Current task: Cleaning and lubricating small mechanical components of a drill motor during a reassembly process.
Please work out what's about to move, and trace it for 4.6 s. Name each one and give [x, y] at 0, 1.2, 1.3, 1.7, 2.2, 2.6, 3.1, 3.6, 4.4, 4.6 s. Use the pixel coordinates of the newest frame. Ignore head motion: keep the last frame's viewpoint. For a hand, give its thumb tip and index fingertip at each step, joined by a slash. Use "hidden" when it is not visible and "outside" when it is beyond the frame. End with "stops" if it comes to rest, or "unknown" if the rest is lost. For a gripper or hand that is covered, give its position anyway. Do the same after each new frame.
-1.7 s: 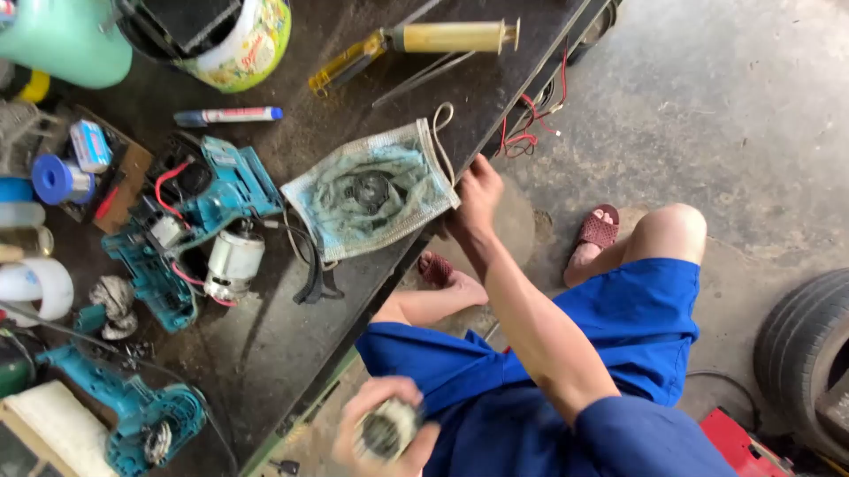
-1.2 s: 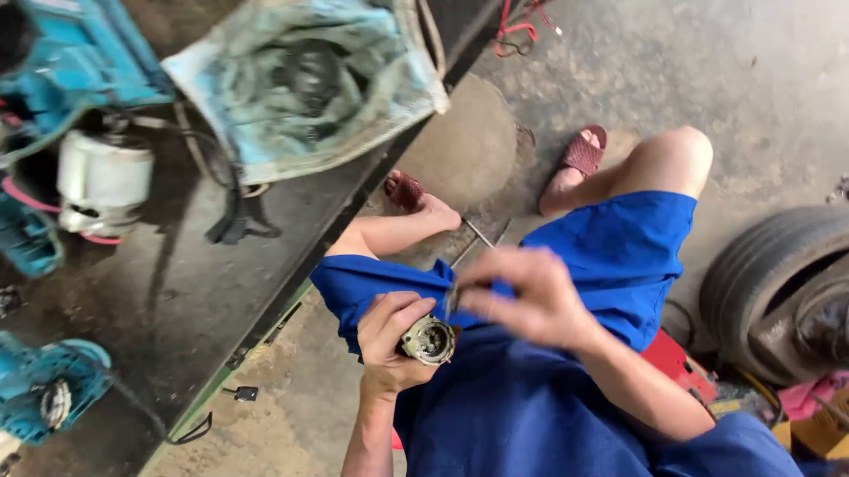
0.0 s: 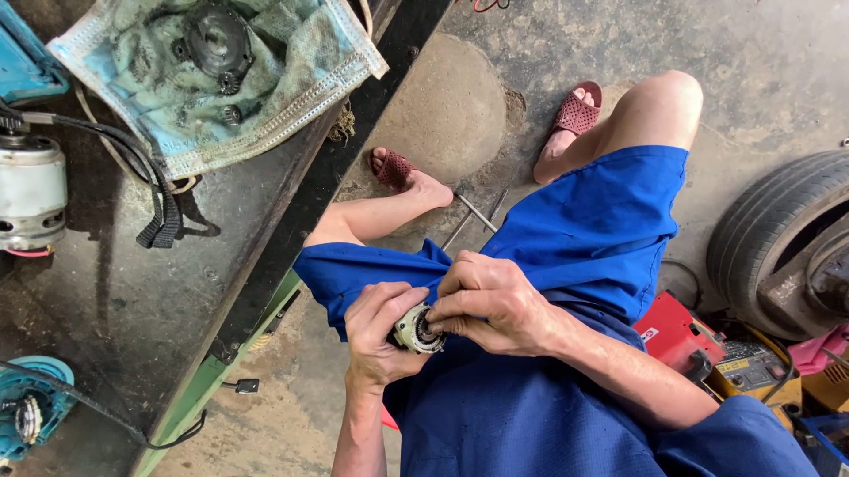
drill gearbox and chuck assembly: [418, 330] [412, 333] [413, 333] [412, 331] [412, 331] [408, 336] [409, 335] [407, 332] stops
left hand: [443, 319]/[428, 292] [428, 319]/[419, 295] [423, 319]/[419, 295] [420, 318]/[417, 295] [421, 315]/[417, 295] [418, 323]/[415, 298] [413, 323]/[416, 298] [406, 314]/[407, 296] [405, 321]/[397, 296] [410, 326]/[407, 294]
right hand: [429, 322]/[432, 319] [436, 341]/[425, 324] [442, 339]/[425, 325] [447, 338]/[427, 327] [440, 333]/[424, 323] [433, 336]/[425, 327] [429, 329]/[429, 327] [418, 323]/[437, 325] [425, 338]/[415, 323] [431, 335]/[416, 324]

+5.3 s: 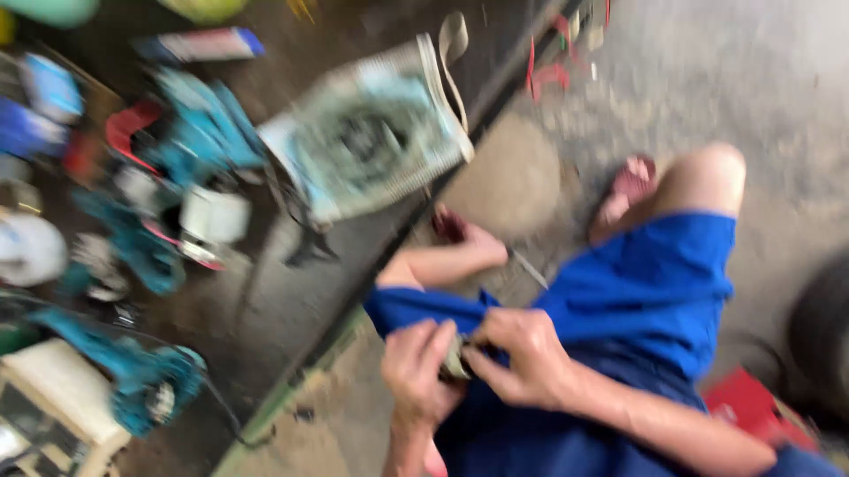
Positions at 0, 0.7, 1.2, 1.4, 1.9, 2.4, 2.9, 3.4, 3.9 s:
drill gearbox and chuck assembly: [455, 358] [434, 382] [442, 388] [438, 388] [442, 392] [437, 387] stops
round metal gear plate: hidden [434, 382] [442, 388] [438, 388] [442, 392] [438, 387] [442, 389] [454, 378] [445, 386]
left hand: [459, 354]/[452, 327] [471, 376]/[445, 348] [479, 393]/[457, 352] [476, 395]/[455, 357] [479, 398]/[456, 359] [477, 398]/[451, 355] [476, 396]/[449, 354] [445, 366]/[443, 349] [470, 381]/[444, 351]
right hand: [465, 351]/[472, 352] [480, 371]/[472, 344] [481, 393]/[465, 357] [475, 393]/[462, 360] [478, 390]/[460, 364] [475, 386]/[460, 359] [481, 385]/[464, 358] [482, 383]/[460, 360] [486, 367]/[465, 351]

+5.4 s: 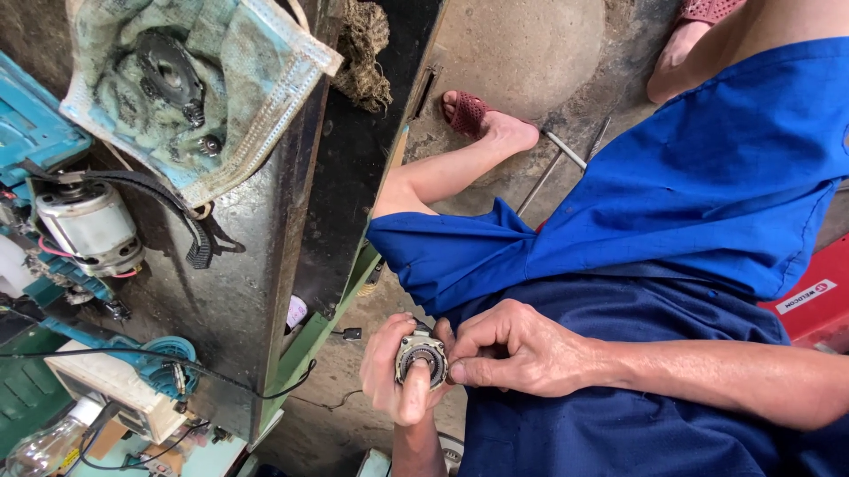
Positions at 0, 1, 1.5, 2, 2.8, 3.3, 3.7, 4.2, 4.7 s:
drill gearbox and chuck assembly: [421, 360] [425, 364] [422, 356] [424, 357] [428, 359] [429, 355] [428, 354] [434, 348] [443, 354]
round metal gear plate: [422, 362] [425, 365] [424, 356] [425, 359] [429, 364] [430, 360] [429, 356] [436, 345] [446, 350]
left hand: [443, 327]/[418, 366] [445, 332]/[423, 370] [439, 323]/[420, 362] [443, 324]/[422, 363] [449, 325]/[424, 365] [449, 321]/[424, 359] [455, 325]/[402, 360] [455, 333]/[422, 345] [459, 380]/[433, 342]
right hand: [450, 376]/[461, 387] [458, 379]/[458, 382] [459, 372]/[457, 376] [455, 375]/[464, 379] [464, 380]/[474, 390] [462, 377]/[476, 383] [460, 373]/[473, 379] [453, 349]/[447, 337] [461, 374]/[446, 355]

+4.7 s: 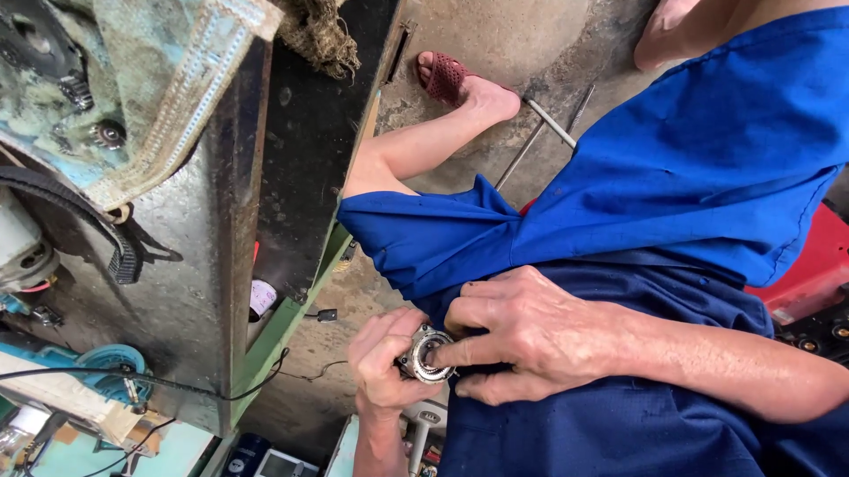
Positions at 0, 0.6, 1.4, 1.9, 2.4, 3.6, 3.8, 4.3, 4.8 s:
drill gearbox and chuck assembly: [428, 354] [426, 343] [435, 343] [453, 351] [456, 355] [424, 347] [428, 340] [400, 299] hidden
round metal gear plate: [432, 354] [428, 341] [440, 339] [460, 345] [464, 348] [427, 346] [430, 342] [382, 320] hidden
left hand: [447, 384]/[417, 339] [460, 350]/[429, 307] [478, 353]/[419, 312] [474, 368]/[439, 316] [476, 373]/[442, 318] [462, 357]/[408, 318] [469, 347]/[428, 315] [431, 301]/[384, 287] [241, 319]/[234, 352]
right hand: [452, 388]/[435, 363] [460, 370]/[426, 337] [462, 363]/[426, 317] [474, 363]/[461, 338] [474, 363]/[470, 341] [457, 355]/[423, 323] [451, 372]/[423, 333] [352, 403]/[332, 368] [173, 102]/[198, 65]

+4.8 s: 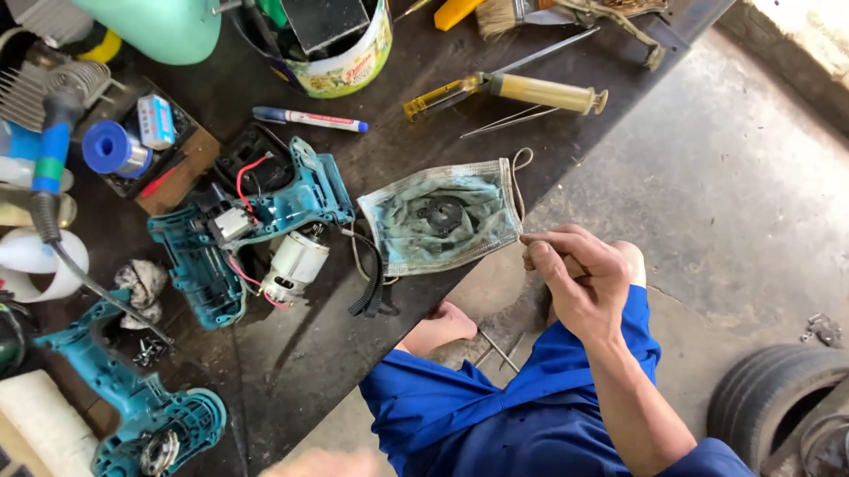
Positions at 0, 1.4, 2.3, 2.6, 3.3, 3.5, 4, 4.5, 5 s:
dirty gray-brown rag: hidden [517, 292] [543, 320] [541, 333] [532, 339] [525, 332] [518, 337] [538, 336] [523, 327]
left hand: [293, 410]/[266, 446] [405, 368]/[334, 318] [519, 337]/[528, 339] [484, 353]/[488, 335] [489, 352]/[490, 342] [489, 349]/[494, 351] [490, 350]/[497, 358] [517, 367]/[506, 377] [519, 363]/[512, 351]
right hand: [537, 245]/[526, 240] [535, 274]/[524, 274] [528, 346]/[511, 352] [522, 346]/[518, 329] [519, 350]/[508, 346] [504, 348]/[523, 359] [502, 367]/[499, 365] [524, 370]/[512, 370] [524, 339]/[502, 337]

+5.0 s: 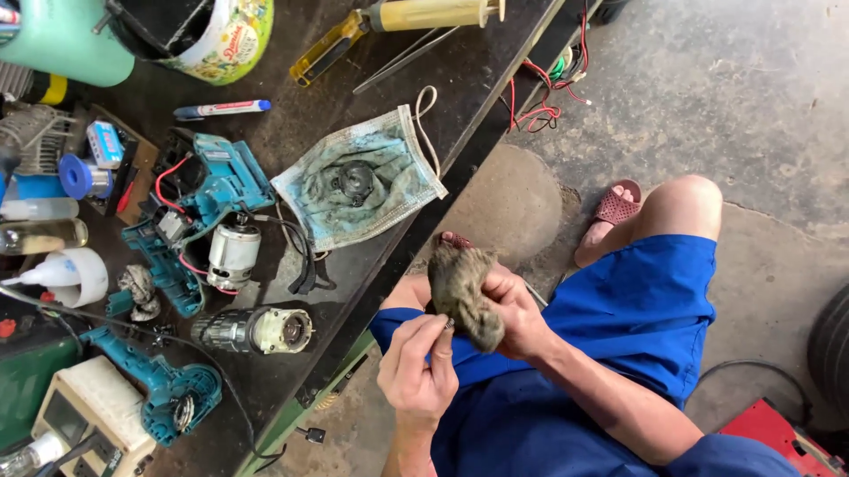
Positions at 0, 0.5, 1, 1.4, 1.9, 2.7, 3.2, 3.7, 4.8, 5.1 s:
dirty gray-brown rag: [463, 291] [461, 307] [465, 301] [462, 292] [477, 281] [485, 271] [474, 289] [471, 288] [479, 285] [480, 285]
small dark planet gear: [448, 322] hidden hidden hidden hidden hidden hidden [352, 222] stops
left hand: [446, 332]/[442, 319] [448, 317]/[446, 313] [434, 329]/[442, 310] [361, 271]/[367, 265] [362, 209]/[355, 207] [318, 220]/[319, 211] [448, 302]/[456, 309] [451, 304]/[452, 311] [447, 304]/[456, 312] [455, 306]/[458, 321]
right hand: [471, 302]/[458, 300] [455, 312]/[462, 327] [457, 304]/[479, 324] [463, 282]/[453, 277] [475, 270]/[467, 274] [483, 263]/[478, 280] [469, 301]/[469, 308] [457, 313]/[464, 314] [478, 304]/[463, 317] [475, 312]/[468, 324]

